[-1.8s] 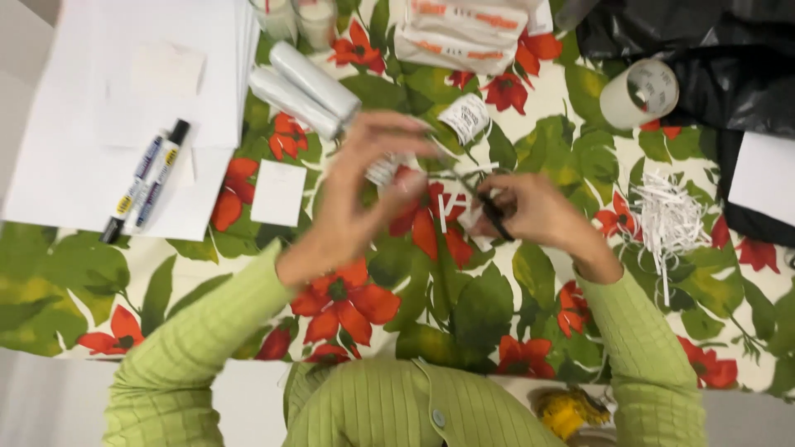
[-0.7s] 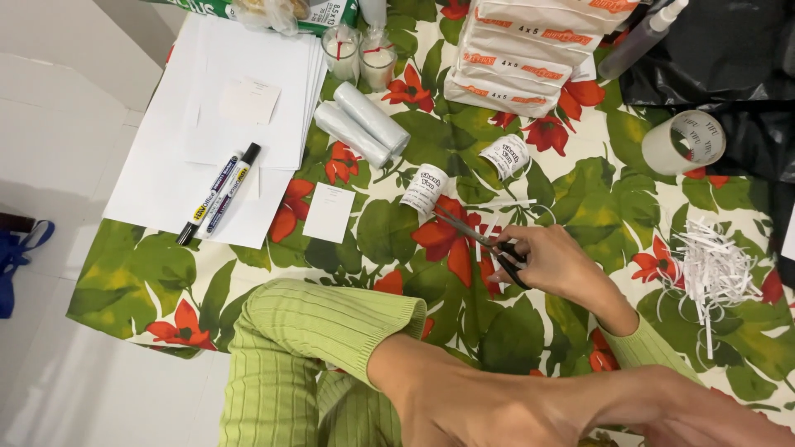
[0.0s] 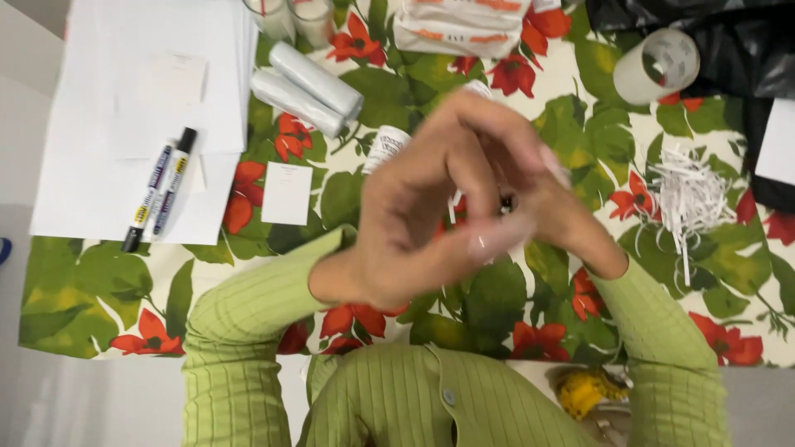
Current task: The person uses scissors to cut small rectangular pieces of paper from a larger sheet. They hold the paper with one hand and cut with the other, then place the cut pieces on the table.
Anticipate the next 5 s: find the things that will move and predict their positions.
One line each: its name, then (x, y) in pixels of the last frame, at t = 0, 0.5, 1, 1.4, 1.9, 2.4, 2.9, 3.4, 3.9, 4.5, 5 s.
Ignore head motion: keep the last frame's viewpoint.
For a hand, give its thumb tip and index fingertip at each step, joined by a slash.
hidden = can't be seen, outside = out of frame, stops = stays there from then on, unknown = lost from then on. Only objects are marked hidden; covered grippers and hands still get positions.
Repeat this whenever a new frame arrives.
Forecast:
black-handled scissors: (506, 202) (472, 197) (622, 123) (657, 117) (675, 136) (551, 164) (553, 162) (551, 160) stops
white Thank You paper label: hidden hidden (539, 184) (545, 167) (526, 144) (501, 92) stops
left hand: (507, 224)/(485, 231) (428, 34)/(523, 56) (499, 74)/(525, 58) (553, 185)/(546, 157) (557, 166)/(511, 157) (526, 108)/(506, 105) (531, 113)/(501, 110) (532, 114)/(509, 109) (530, 114)/(492, 107) (528, 118)/(498, 106) (528, 117)/(501, 106)
right hand: (474, 224)/(480, 208) (463, 233)/(482, 212) (542, 188)/(560, 150) (554, 172)/(578, 136) (566, 160)/(590, 131) (529, 244)/(515, 185) (523, 234)/(518, 184) (516, 230)/(518, 182) (516, 226)/(526, 189) (510, 220)/(525, 191) (511, 217)/(526, 188)

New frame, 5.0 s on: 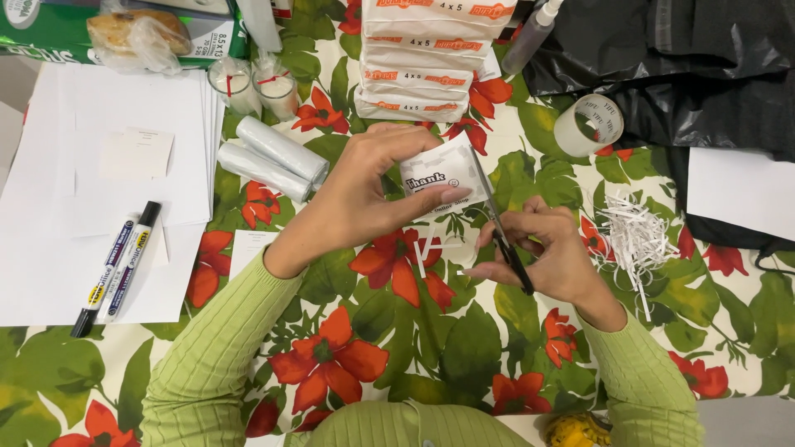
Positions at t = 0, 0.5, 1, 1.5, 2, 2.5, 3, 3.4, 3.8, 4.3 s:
black-handled scissors: (496, 219) (495, 217) (493, 216) (494, 216) (546, 201) (514, 229) (513, 216) (525, 209) (563, 189) (559, 194)
white Thank You paper label: (443, 176) (442, 175) (444, 176) (444, 183) (453, 201) (458, 247) (463, 213) (476, 203) (496, 192) (488, 184)
left hand: (467, 196)/(444, 186) (466, 194)/(439, 185) (468, 196)/(440, 186) (470, 201)/(437, 198) (480, 226)/(461, 220) (461, 266)/(470, 241) (460, 230)/(485, 154) (474, 220)/(492, 149) (484, 233)/(513, 197) (475, 218)/(506, 174)
right hand: (468, 277)/(479, 249) (469, 268)/(482, 244) (467, 267)/(484, 249) (464, 267)/(483, 247) (496, 253)/(501, 229) (481, 251)/(493, 213) (479, 251)/(490, 214) (487, 240)/(499, 204) (501, 223)/(519, 188) (494, 231)/(505, 195)

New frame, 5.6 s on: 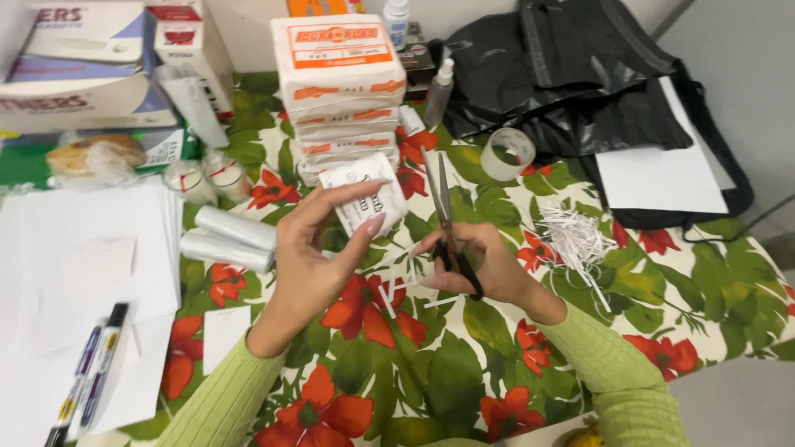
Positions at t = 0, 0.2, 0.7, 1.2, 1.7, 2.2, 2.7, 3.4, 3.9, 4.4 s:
black-handled scissors: (447, 230) (430, 248) (431, 250) (430, 249) (431, 248) (431, 245) (431, 243) (429, 240) (433, 240) (439, 243)
white Thank You paper label: (365, 195) (353, 192) (367, 199) (365, 199) (365, 196) (362, 193) (361, 192) (360, 193) (374, 196) (392, 207)
left hand: (378, 221)/(375, 186) (380, 224)/(361, 178) (386, 231)/(373, 184) (385, 233)/(375, 183) (387, 233)/(376, 185) (383, 231)/(370, 181) (383, 231)/(370, 181) (385, 229)/(369, 178) (394, 229)/(361, 173) (409, 243)/(385, 187)
right hand: (424, 286)/(417, 255) (415, 314)/(402, 270) (415, 316)/(407, 272) (416, 312)/(410, 270) (413, 311)/(409, 269) (414, 302)/(414, 271) (412, 294)/(420, 273) (409, 289)/(421, 274) (409, 289)/(423, 273) (412, 282)/(419, 262)

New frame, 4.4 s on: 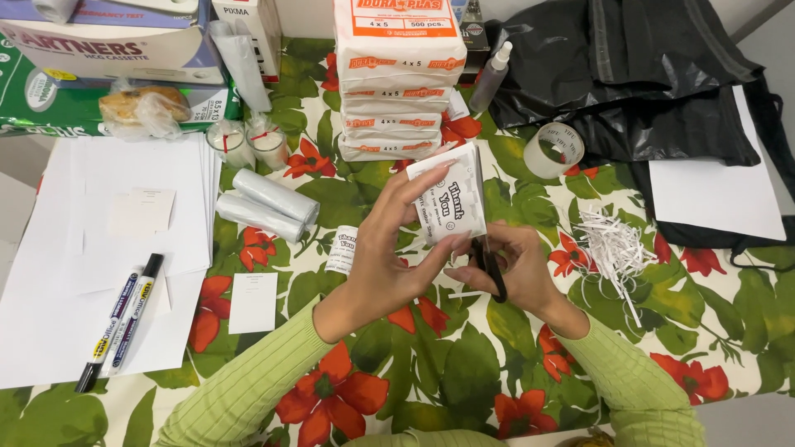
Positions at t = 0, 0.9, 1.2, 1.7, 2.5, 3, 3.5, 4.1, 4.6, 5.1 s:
black-handled scissors: (482, 236) (481, 234) (486, 233) (493, 226) (558, 225) (483, 254) (479, 257) stops
white Thank You paper label: (447, 194) (448, 194) (452, 198) (447, 203) (461, 240) (415, 210) (426, 218) stops
left hand: (459, 233)/(444, 172) (459, 232)/(444, 171) (462, 238)/(448, 175) (461, 231)/(452, 182) (475, 265)/(449, 250) (434, 226)/(394, 228) (441, 237)/(402, 233) (439, 242)/(413, 236) stops
right hand: (449, 273)/(457, 252) (450, 266)/(461, 255) (454, 265)/(461, 251) (458, 267)/(468, 254) (482, 240)/(503, 224) (477, 322)/(451, 274) (468, 320)/(449, 269) stops

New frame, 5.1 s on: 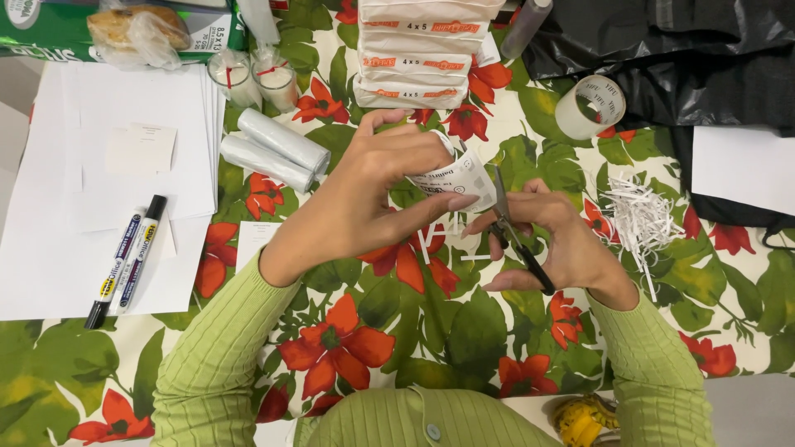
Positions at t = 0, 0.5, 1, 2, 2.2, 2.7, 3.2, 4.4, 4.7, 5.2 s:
left hand: (467, 204)/(435, 196) (469, 206)/(436, 199) (468, 207)/(437, 199) (469, 204)/(436, 196) (467, 202)/(432, 193) (466, 202)/(431, 190) (461, 186)/(428, 194) (463, 189)/(447, 196) (461, 189)/(445, 195) (457, 186)/(441, 195)
right hand: (484, 290)/(471, 237) (486, 294)/(470, 238) (486, 297)/(470, 240) (478, 281)/(480, 243) (479, 278)/(482, 243) (473, 274)/(497, 252) (480, 288)/(475, 245) (470, 277)/(475, 236) (468, 273)/(479, 237) (464, 266)/(484, 244)

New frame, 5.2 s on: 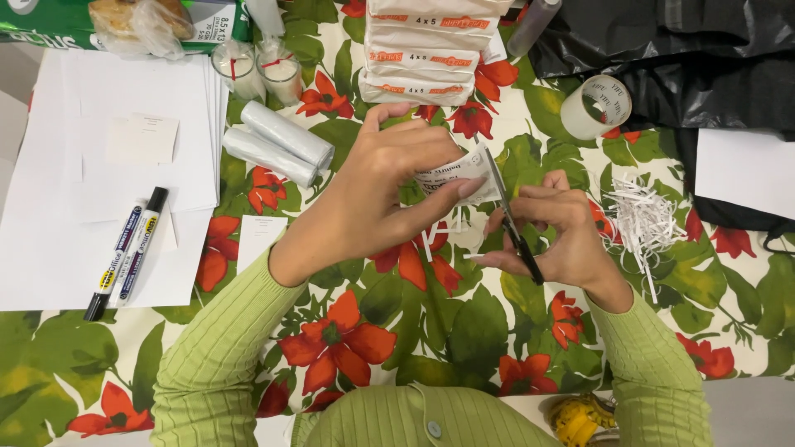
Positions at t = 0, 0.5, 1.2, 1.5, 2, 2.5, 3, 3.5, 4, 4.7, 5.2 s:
black-handled scissors: (508, 212) (506, 209) (508, 206) (508, 207) (512, 218) (508, 217) (507, 215) (507, 213) (506, 209) (503, 207) (574, 164)
white Thank You paper label: (462, 175) (461, 176) (465, 176) (463, 176) (461, 175) (460, 175) (457, 176) (457, 175) (458, 175) (458, 176) (394, 148)
left hand: (469, 181)/(453, 190) (469, 183)/(453, 188) (473, 176)/(460, 183) (471, 167)/(459, 183) (470, 169)/(456, 184) (467, 165)/(458, 183) (467, 167)/(459, 180) (465, 164)/(460, 183) (465, 166)/(460, 183) (465, 166)/(463, 181) (407, 119)/(422, 121)
right hand: (471, 263)/(492, 241) (473, 263)/(495, 235) (472, 257)/(497, 238) (471, 258)/(497, 237) (477, 275)/(486, 242) (471, 272)/(482, 235) (468, 270)/(485, 239) (468, 267)/(487, 238) (469, 263)/(490, 239) (465, 257)/(492, 243) (518, 208)/(530, 205)

